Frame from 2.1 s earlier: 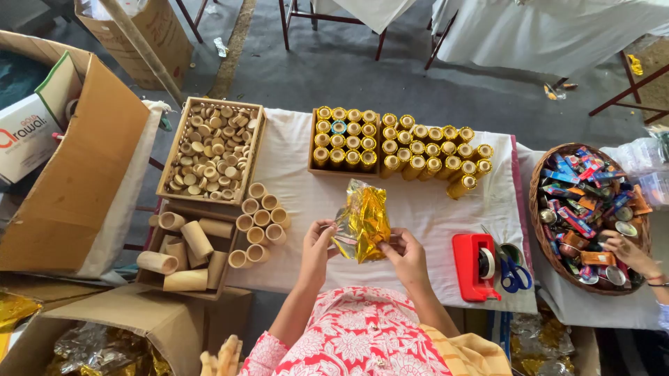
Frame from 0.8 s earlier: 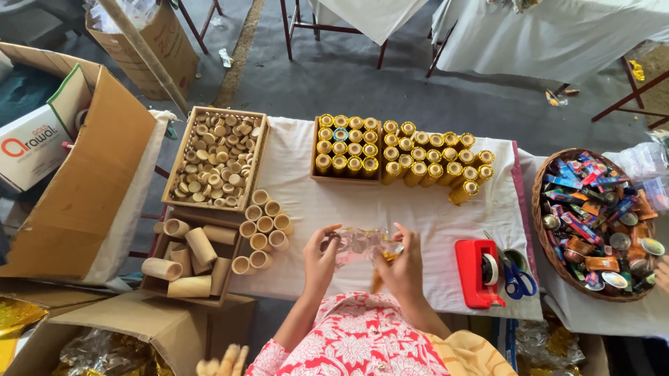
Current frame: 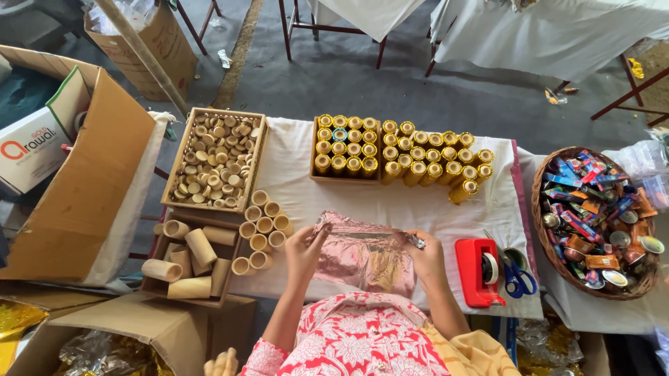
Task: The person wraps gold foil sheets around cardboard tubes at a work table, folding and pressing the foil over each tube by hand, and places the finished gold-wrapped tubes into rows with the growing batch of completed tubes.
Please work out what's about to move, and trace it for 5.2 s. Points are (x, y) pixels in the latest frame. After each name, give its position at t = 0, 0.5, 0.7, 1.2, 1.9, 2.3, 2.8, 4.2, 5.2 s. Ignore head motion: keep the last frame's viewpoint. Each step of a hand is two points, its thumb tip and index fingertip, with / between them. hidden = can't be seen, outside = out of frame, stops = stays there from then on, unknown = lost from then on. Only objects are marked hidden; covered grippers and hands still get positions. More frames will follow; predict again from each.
gold and silver foil sheet: (365, 254) (360, 257) (355, 254) (366, 229) (354, 229) (337, 242) (350, 248) (363, 233) (365, 227)
cardboard tube: hidden hidden hidden hidden hidden (379, 241) (388, 243) (376, 249) (357, 244)
left hand: (327, 229)/(326, 228) (323, 221)/(320, 229) (317, 216)/(313, 230) (303, 226)/(288, 219) (349, 256)/(347, 241) (329, 259)/(318, 235) (342, 254)/(332, 227) (341, 268)/(340, 253) (338, 277)/(343, 256)
right hand: (396, 236)/(397, 235) (399, 238)/(396, 230) (403, 238)/(398, 235) (411, 235)/(410, 230) (383, 245)/(382, 238) (381, 253)/(391, 227) (388, 247)/(401, 241) (379, 260)/(389, 244) (363, 257)/(368, 238)

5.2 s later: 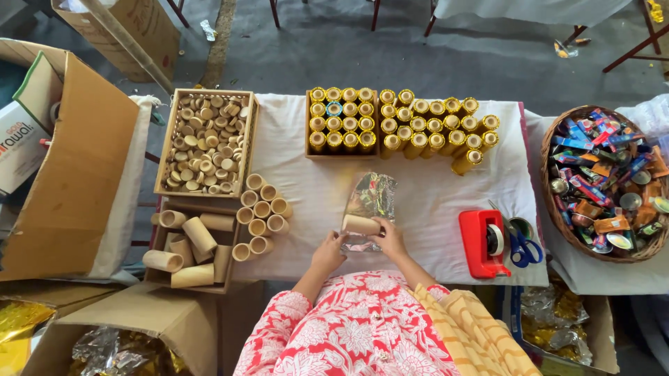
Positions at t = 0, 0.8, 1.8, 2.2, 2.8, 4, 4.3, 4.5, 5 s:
gold and silver foil sheet: (369, 207) (370, 229) (381, 238) (381, 239) (374, 231) (368, 212) stops
left hand: (344, 259)/(348, 237) (343, 252)/(341, 234) (343, 249)/(344, 231) (344, 248)/(346, 232) (345, 244)/(344, 229) (345, 234)/(345, 224) (347, 230)/(346, 221) (351, 239)/(349, 222) (333, 209)/(329, 220)
right hand: (368, 237)/(372, 218) (372, 244)/(374, 231) (393, 248)/(392, 226) (366, 244)/(365, 227) (378, 231)/(378, 222) (371, 231)/(371, 224) (372, 227)/(372, 221) (378, 228)/(378, 221) (371, 228)/(371, 222)

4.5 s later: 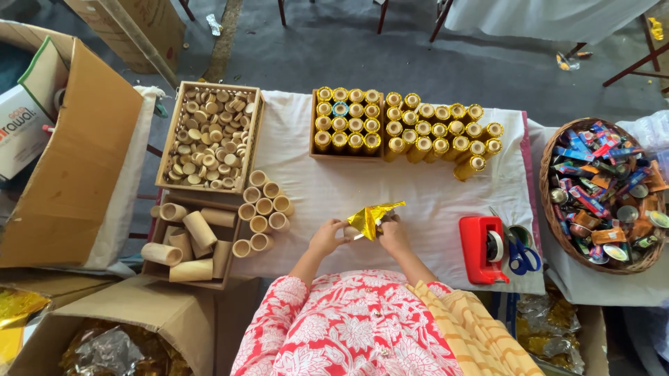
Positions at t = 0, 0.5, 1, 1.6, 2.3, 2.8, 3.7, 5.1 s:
gold and silver foil sheet: (371, 219) (369, 219) (370, 217) (373, 214) (366, 204) stops
left hand: (350, 240)/(348, 223) (333, 210)/(329, 221) (345, 235)/(344, 222) (358, 222)/(357, 220) (353, 222)/(348, 215) (348, 235)/(347, 222) stops
right hand: (378, 231)/(377, 224) (371, 230)/(371, 224) (378, 228)/(379, 222) (372, 231)/(373, 225) (372, 229)/(370, 223) (372, 229)/(370, 222) (386, 224)/(387, 220) (368, 240)/(367, 230)

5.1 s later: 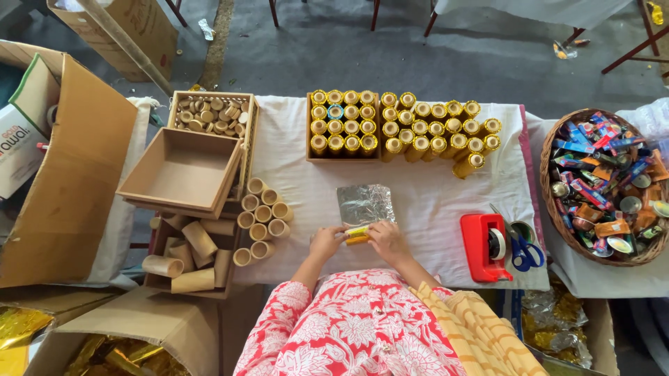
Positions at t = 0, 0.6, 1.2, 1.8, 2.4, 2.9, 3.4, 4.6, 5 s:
left hand: (350, 236)/(347, 229) (348, 235)/(347, 229) (347, 236)/(344, 229) (351, 244)/(348, 230) (350, 248)/(348, 231) (350, 244)/(347, 228) (350, 249)/(349, 235) (350, 243)/(352, 228) (347, 228)/(349, 213)

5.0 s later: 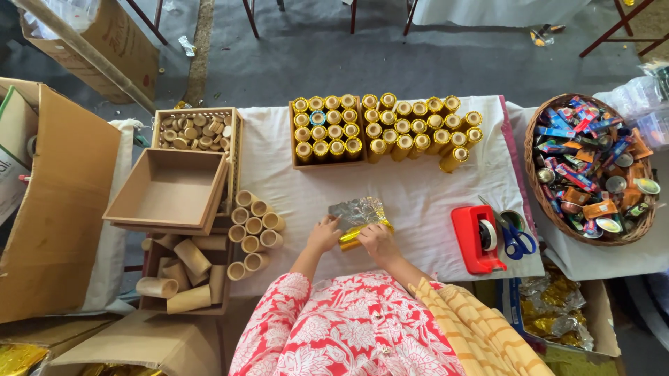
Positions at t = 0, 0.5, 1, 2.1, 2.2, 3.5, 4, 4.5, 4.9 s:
left hand: (339, 231)/(340, 217) (328, 228)/(325, 211) (346, 256)/(342, 236) (344, 247)/(338, 233) (344, 246)/(335, 233) (342, 244)/(339, 231) (343, 252)/(343, 239) (335, 239)/(337, 225) (333, 238)/(333, 224)

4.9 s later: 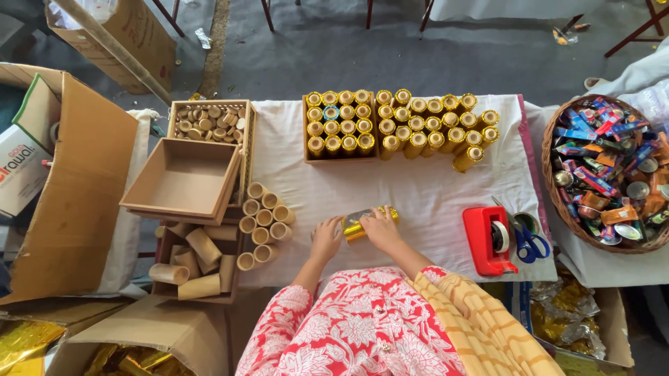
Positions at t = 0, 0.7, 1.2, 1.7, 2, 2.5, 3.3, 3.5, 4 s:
left hand: (341, 231)/(342, 217) (348, 240)/(348, 224) (350, 251)/(351, 236) (353, 256)/(353, 235) (353, 250)/(351, 231) (349, 240)/(349, 222) (347, 232)/(349, 222) stops
right hand: (366, 226)/(364, 222) (369, 229)/(361, 217) (373, 237)/(364, 228) (370, 241)/(361, 226) (368, 236)/(363, 221) (365, 225)/(365, 223) (371, 225)/(363, 220) (369, 227)/(364, 224) (371, 232)/(365, 219)

